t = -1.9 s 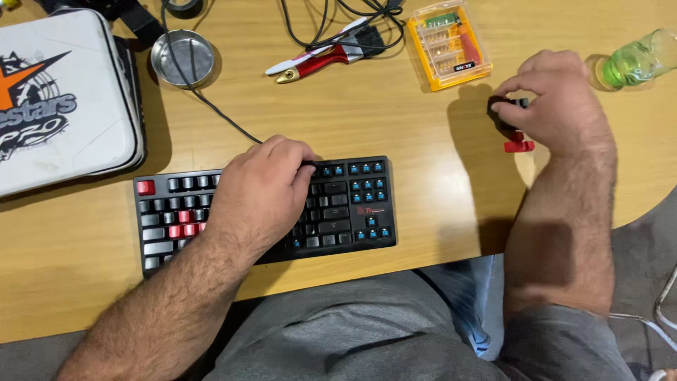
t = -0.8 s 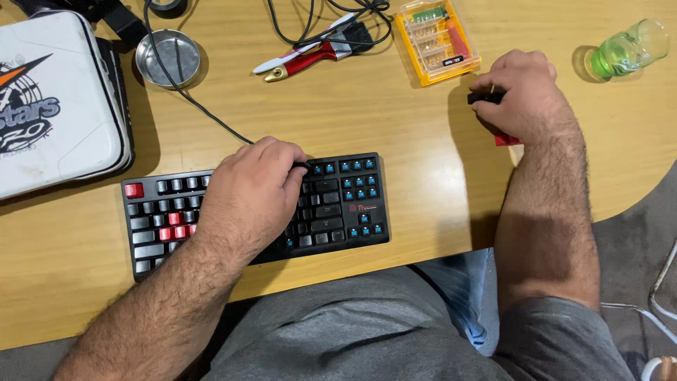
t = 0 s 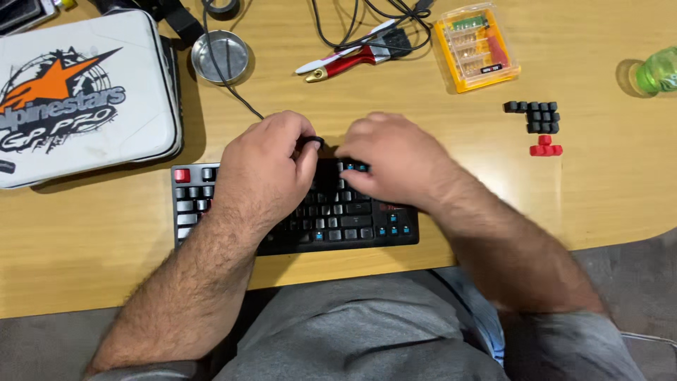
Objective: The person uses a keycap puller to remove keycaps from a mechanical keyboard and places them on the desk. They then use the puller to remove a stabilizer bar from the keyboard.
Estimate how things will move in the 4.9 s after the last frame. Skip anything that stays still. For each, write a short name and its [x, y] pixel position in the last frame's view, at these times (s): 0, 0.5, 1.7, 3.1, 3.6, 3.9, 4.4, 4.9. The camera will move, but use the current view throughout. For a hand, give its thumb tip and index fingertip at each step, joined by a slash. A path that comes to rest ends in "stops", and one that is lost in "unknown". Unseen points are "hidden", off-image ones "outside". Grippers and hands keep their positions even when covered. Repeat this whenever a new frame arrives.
black keycap puller: [312, 141] [320, 149] [321, 152] [313, 146] [286, 144] [296, 151] stops
black keycap: hidden [334, 168] [500, 107] stops
black keycap: hidden hidden hidden hidden hidden [314, 168] [402, 127] [490, 109]
left hand: [313, 145]/[308, 133] [319, 157]/[313, 146] [315, 158]/[312, 152] [311, 154]/[305, 145] [284, 152]/[275, 143] [295, 158]/[291, 145] [292, 157]/[285, 149] [294, 158]/[288, 150]
right hand: [342, 172]/[336, 158] [338, 173]/[346, 163] [501, 111]/[500, 105] [468, 108]/[468, 92] [327, 181]/[325, 160] [322, 176]/[333, 164] [404, 133]/[403, 117] [493, 113]/[493, 104]

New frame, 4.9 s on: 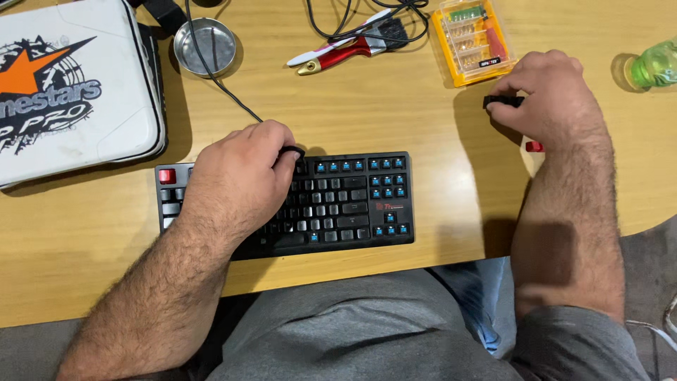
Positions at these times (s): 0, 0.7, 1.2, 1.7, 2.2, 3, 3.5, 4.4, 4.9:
black keycap puller: [293, 150] [294, 152] [241, 131] [249, 147] [255, 147] [256, 147] [259, 148] stops
left hand: [289, 156]/[283, 148] [291, 158]/[284, 150] [238, 135]/[232, 124] [252, 156]/[252, 140] [256, 153]/[255, 138] [256, 156]/[254, 140] [257, 156]/[253, 140] [257, 156]/[255, 146] [258, 157]/[255, 148]
right hand: [493, 106]/[493, 96] [498, 106]/[486, 96] [416, 123]/[414, 103] [299, 177]/[309, 163] [297, 174]/[305, 160] [303, 174]/[309, 161] [294, 173]/[307, 160] [491, 109]/[491, 99] [487, 105]/[485, 97]

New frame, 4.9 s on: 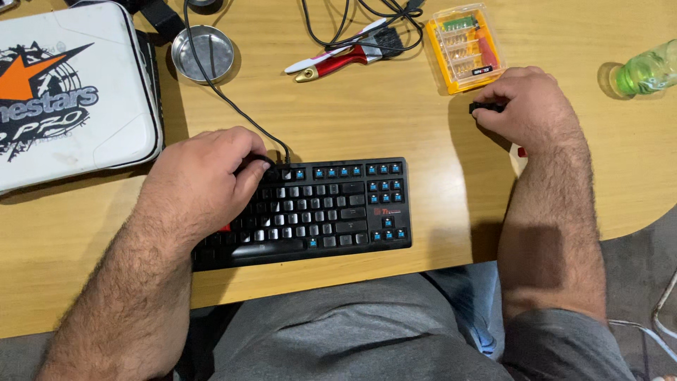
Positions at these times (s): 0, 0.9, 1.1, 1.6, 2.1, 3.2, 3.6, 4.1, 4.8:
black keycap puller: [260, 160] [252, 145] [255, 149] [269, 164] [254, 159] [288, 171] stops
left hand: [259, 165]/[256, 156] [253, 154]/[244, 150] [257, 156]/[250, 149] [274, 174]/[273, 160] [256, 162]/[255, 153] [289, 175]/[280, 170] [291, 171]/[282, 166] [290, 171]/[284, 170] [285, 167]/[282, 165]
right hand: [481, 112]/[479, 105] [479, 118]/[474, 103] [476, 108]/[472, 92] [287, 179]/[282, 158] [292, 171]/[294, 164] [321, 148]/[321, 146] [305, 178]/[301, 161] [306, 172]/[302, 166] [308, 173]/[306, 169]

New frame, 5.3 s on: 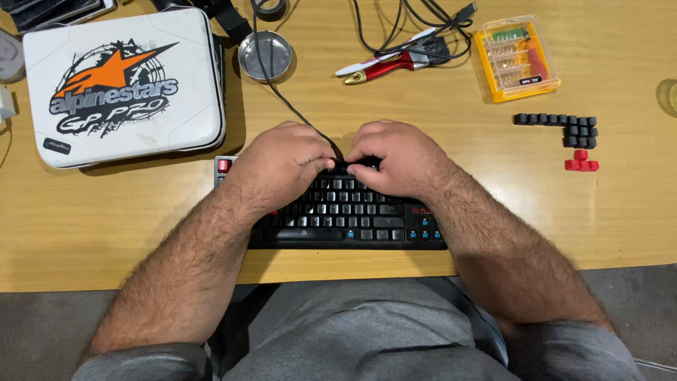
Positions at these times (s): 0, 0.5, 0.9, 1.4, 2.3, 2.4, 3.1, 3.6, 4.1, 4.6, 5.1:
black keycap puller: [337, 163] [337, 162] [334, 166] [340, 165] [336, 166] [336, 166] [328, 150] [342, 159] [341, 164] [334, 163] [335, 159]
black keycap: hidden hidden hidden hidden hidden hidden [343, 162] [358, 161] [356, 162] [386, 139] [505, 121]
left hand: [335, 163]/[332, 161] [335, 158]/[332, 159] [334, 165]/[328, 164] [334, 165]/[329, 164] [335, 167]/[324, 166] [335, 166]/[326, 166] [325, 147]/[326, 150] [338, 156]/[336, 160] [342, 164]/[338, 166] [334, 161]/[332, 163] [336, 159]/[332, 158]
right hand: [352, 168]/[350, 162] [353, 169]/[351, 163] [351, 169]/[351, 163] [351, 170]/[352, 164] [344, 168]/[348, 166] [345, 167]/[349, 165] [350, 169]/[350, 163] [342, 169]/[339, 156] [347, 172]/[345, 158] [377, 151]/[372, 137] [497, 132]/[501, 117]

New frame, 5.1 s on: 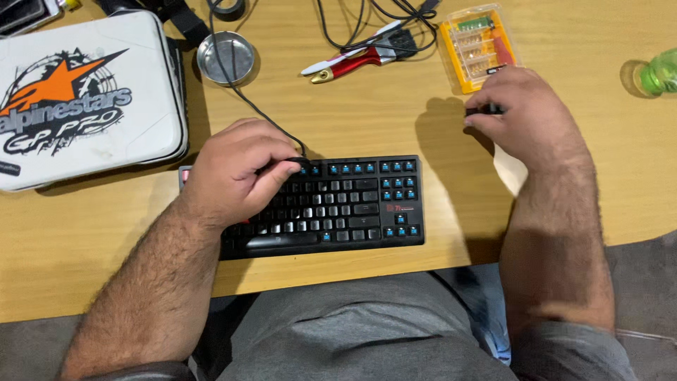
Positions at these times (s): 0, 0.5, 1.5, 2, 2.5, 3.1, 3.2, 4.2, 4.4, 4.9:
black keycap puller: [298, 162] [302, 165] [302, 164] [303, 165] [281, 139] [250, 114] [253, 117] [261, 121] [269, 127] [282, 139]
yellow screwdriver bit case: [478, 47] [478, 47] [478, 47] [484, 38] [486, 31] stops
black keycap: hidden hidden hidden hidden hidden [286, 171] [288, 169] [320, 151] [458, 93] [467, 106]
left hand: [298, 162]/[295, 161] [301, 166]/[297, 164] [301, 165]/[298, 164] [301, 166]/[298, 164] [278, 141]/[273, 140] [247, 115]/[244, 116] [248, 117]/[248, 119] [257, 121]/[254, 123] [265, 129]/[262, 132] [275, 141]/[273, 142]
right hand: [466, 123]/[469, 107] [473, 114]/[475, 98] [525, 80]/[526, 61] [454, 100]/[465, 66] [456, 86]/[463, 44] [289, 179]/[289, 162] [292, 177]/[289, 161] [324, 157]/[326, 143] [463, 98]/[464, 85] [468, 109]/[469, 102]

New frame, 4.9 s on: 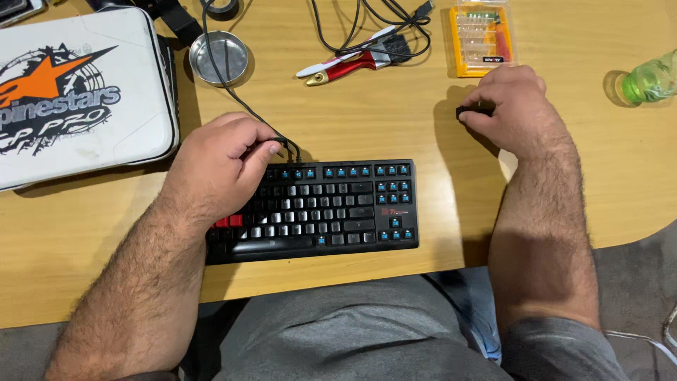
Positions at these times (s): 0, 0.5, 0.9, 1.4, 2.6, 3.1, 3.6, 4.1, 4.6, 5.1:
black keycap puller: [280, 142] [281, 142] [280, 142] [227, 108] [241, 112] [249, 123] [250, 124] [226, 110] [202, 121] [220, 130]
black keycap: hidden hidden hidden [270, 174] [428, 107] [451, 115] [452, 114] [443, 116] stops
left hand: [274, 144]/[271, 145] [276, 146]/[273, 147] [275, 145]/[272, 145] [218, 110]/[217, 119] [232, 113]/[232, 119] [245, 123]/[242, 128] [245, 124]/[243, 129] [220, 110]/[217, 120] [196, 117]/[201, 122] [210, 123]/[219, 131]
right hand: [462, 115]/[463, 109] [462, 123]/[461, 105] [463, 121]/[461, 107] [314, 173]/[309, 149] [428, 117]/[427, 102] [454, 117]/[455, 110] [454, 122]/[452, 107] [422, 123]/[420, 105] [249, 185]/[257, 168] [252, 182]/[263, 170]

